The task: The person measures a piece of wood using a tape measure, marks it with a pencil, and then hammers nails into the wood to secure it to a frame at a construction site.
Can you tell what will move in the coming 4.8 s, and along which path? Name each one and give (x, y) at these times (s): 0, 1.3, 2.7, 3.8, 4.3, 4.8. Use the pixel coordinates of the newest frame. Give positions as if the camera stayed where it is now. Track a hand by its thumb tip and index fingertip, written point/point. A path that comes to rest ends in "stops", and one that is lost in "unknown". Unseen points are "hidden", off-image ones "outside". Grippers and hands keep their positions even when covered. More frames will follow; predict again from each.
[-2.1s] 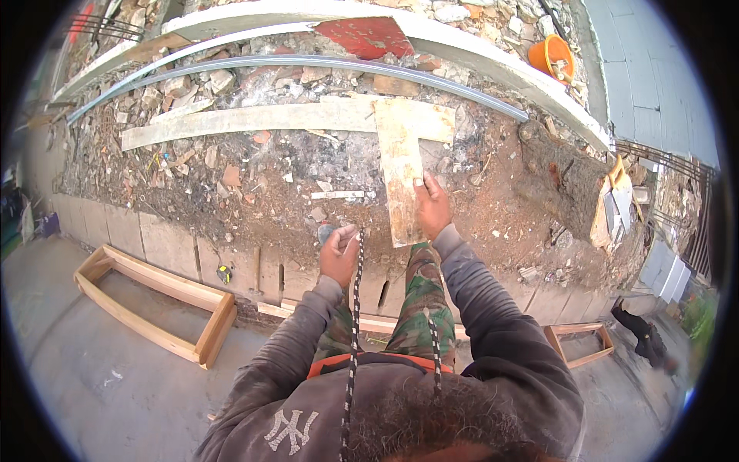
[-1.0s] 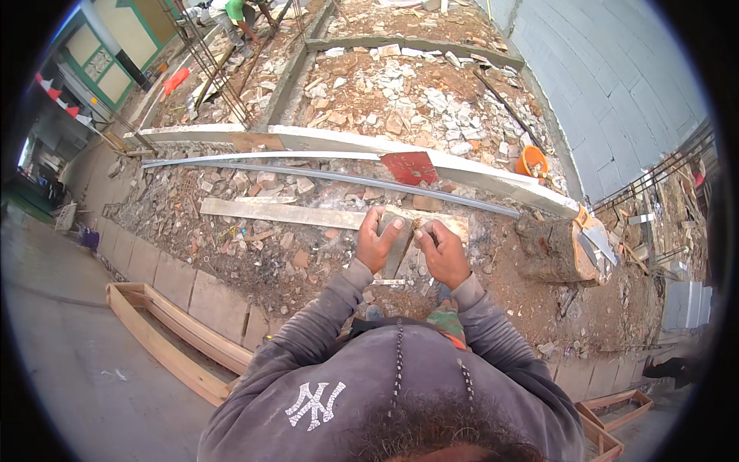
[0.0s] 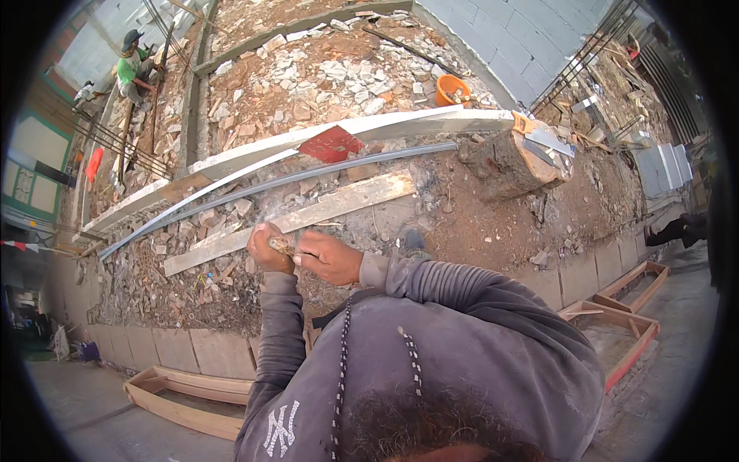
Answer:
short wooden plank: (282, 246) (303, 339) (213, 230) (167, 108) (162, 94) (174, 100)
left hand: (267, 228)/(276, 239) (258, 325)/(260, 330) (181, 232)/(190, 235) (147, 120)/(153, 119) (148, 105)/(153, 106) (160, 107)/(164, 106)
right hand: (301, 261)/(304, 260) (459, 200)/(457, 206) (332, 102)/(335, 105) (251, 30)/(253, 31) (221, 38)/(223, 37) (178, 79)/(180, 78)

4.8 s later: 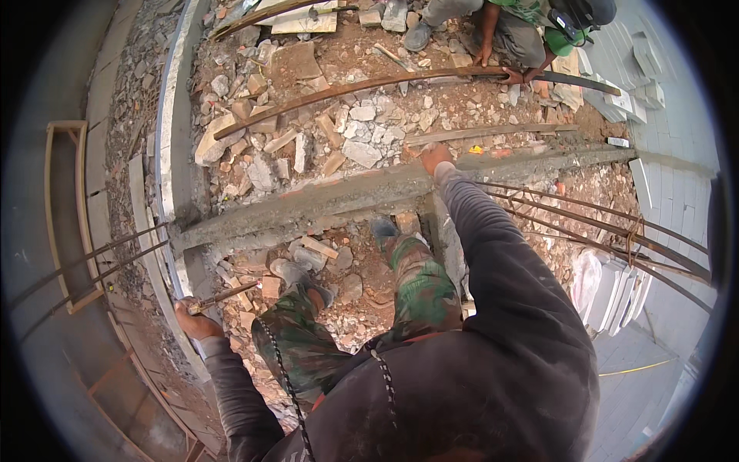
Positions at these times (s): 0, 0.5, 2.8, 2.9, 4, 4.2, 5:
short wooden plank: (224, 296) (248, 330) (260, 249) (260, 249) (248, 251) (244, 260) (260, 251)
claw hammer with wooden handle: hidden hidden (293, 249) (292, 248) (293, 238) (290, 240) (273, 217)
left hand: (178, 308)/(190, 304) (217, 341)/(214, 341) (235, 253)/(241, 250) (235, 253)/(241, 250) (221, 262)/(225, 259) (221, 266)/(222, 263) (240, 260)/(242, 254)
right hand: (422, 151)/(426, 151) (412, 86)/(410, 74) (284, 262)/(297, 262) (285, 262)/(297, 261) (310, 248)/(313, 240) (312, 250)/(317, 241) (289, 234)/(301, 228)

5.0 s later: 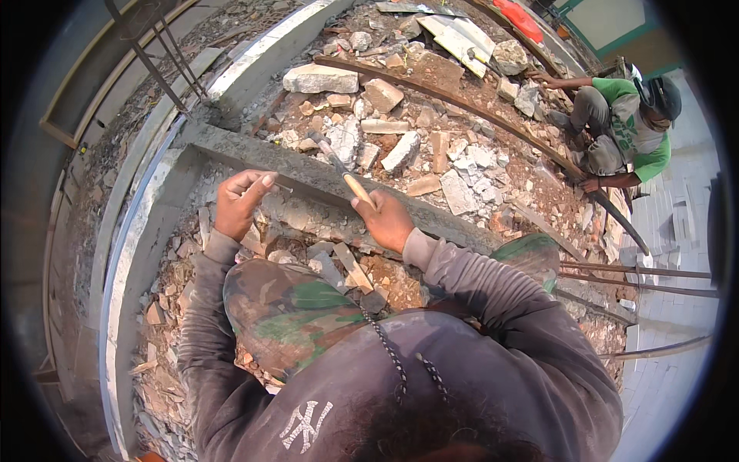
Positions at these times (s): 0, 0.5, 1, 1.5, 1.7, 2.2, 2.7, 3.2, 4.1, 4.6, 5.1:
short wooden plank: (306, 191) (278, 214) (299, 229) (256, 230) (229, 247) outside hidden hidden hidden hidden hidden
claw hammer with wooden handle: (345, 173) (362, 199) (366, 202) (366, 202) (366, 202) (366, 202) (366, 202) hidden hidden hidden hidden
left hand: (269, 178)/(275, 177) (280, 154)/(287, 150) (325, 193)/(326, 190) (210, 174)/(220, 179) (150, 211)/(162, 216) unknown
right hand: (357, 203)/(371, 212) (390, 223)/(402, 216) (337, 205)/(336, 203) (521, 169)/(517, 172) (490, 209)/(486, 214) (517, 209)/(489, 231) (616, 95)/(446, 9) unknown

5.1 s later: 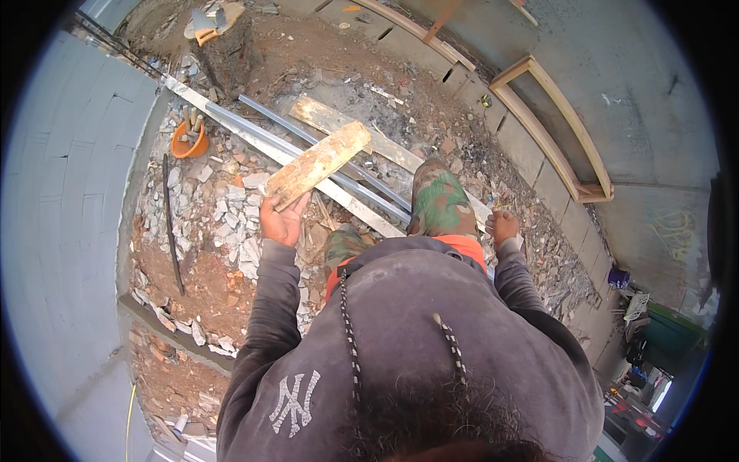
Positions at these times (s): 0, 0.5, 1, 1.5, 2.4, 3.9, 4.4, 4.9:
short wooden plank: (318, 165) (364, 94) (396, 34) (344, 5) outside outside outside (210, 2)
dark-bladed machete: (221, 17) (221, 17) (221, 17) (221, 17) (221, 17) (226, 8) (193, 3) outside
left hand: (278, 195)/(283, 177) (352, 140)/(346, 123) (397, 44)/(382, 46) outside outside outside outside/(180, 1) (212, 3)/(204, 9)
right hand: (494, 207)/(491, 209) (382, 91)/(375, 94) (408, 26)/(395, 26) (353, 2)/(340, 3) outside outside/(242, 0) outside outside

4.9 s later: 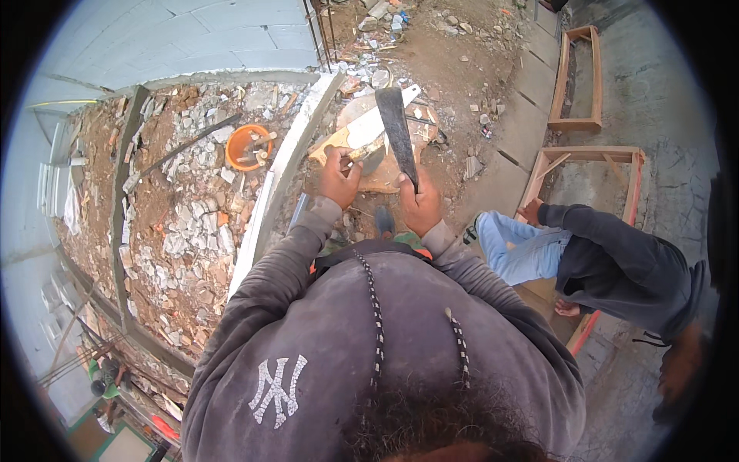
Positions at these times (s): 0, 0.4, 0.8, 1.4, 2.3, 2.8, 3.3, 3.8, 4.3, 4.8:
short wooden plank: (367, 156) (369, 162) (374, 159) (371, 157) (382, 167) (388, 154) (386, 138) (382, 155) (359, 166) (357, 164)
dark-bladed machete: (397, 136) (384, 140) (423, 100) (379, 128) (367, 153) (373, 139) (361, 128) (414, 109) (396, 167) (368, 145)
left hand: (361, 163)/(351, 152) (373, 169)/(364, 160) (373, 167)/(364, 158) (377, 168)/(368, 154) (383, 175)/(369, 159) (393, 162)/(379, 161) (384, 150)/(368, 151) (384, 160)/(369, 156) (350, 177)/(340, 169) (366, 168)/(354, 158)
right hand: (405, 177)/(402, 173) (395, 184)/(396, 179) (414, 165)/(415, 152) (397, 176)/(401, 174) (393, 182)/(396, 178) (400, 162)/(404, 164) (391, 150)/(392, 149) (449, 134)/(454, 134) (418, 196)/(425, 209) (396, 176)/(397, 175)

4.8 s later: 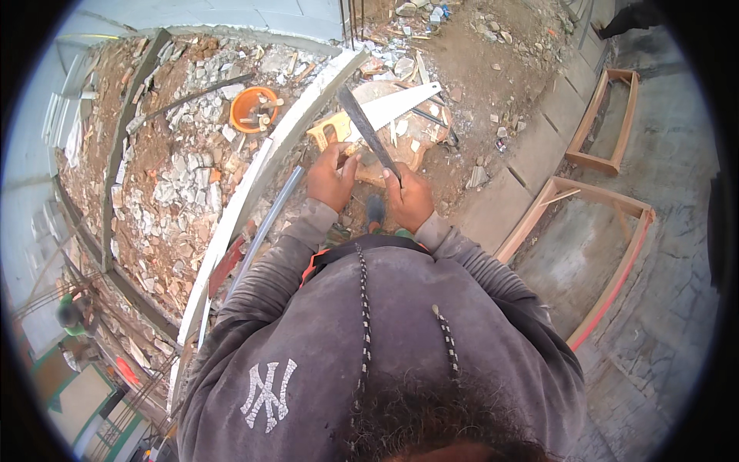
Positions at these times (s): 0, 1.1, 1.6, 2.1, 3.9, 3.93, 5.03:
short wooden plank: (350, 151) (353, 150) (361, 159) (339, 137) (357, 148) stops
dark-bladed machete: (368, 133) (364, 137) (375, 143) (390, 154) (380, 129) (381, 127) (403, 108)
left hand: (358, 158)/(348, 145) (359, 156)/(351, 143) (346, 157)/(355, 152) (333, 119)/(332, 113) (368, 155)/(360, 141) (367, 155)/(360, 141) (353, 155)/(350, 140)
right hand: (387, 172)/(389, 172) (377, 173)/(380, 174) (393, 182)/(395, 182) (413, 196)/(405, 201) (394, 176)/(398, 179) (394, 175)/(398, 179) (398, 163)/(395, 164)

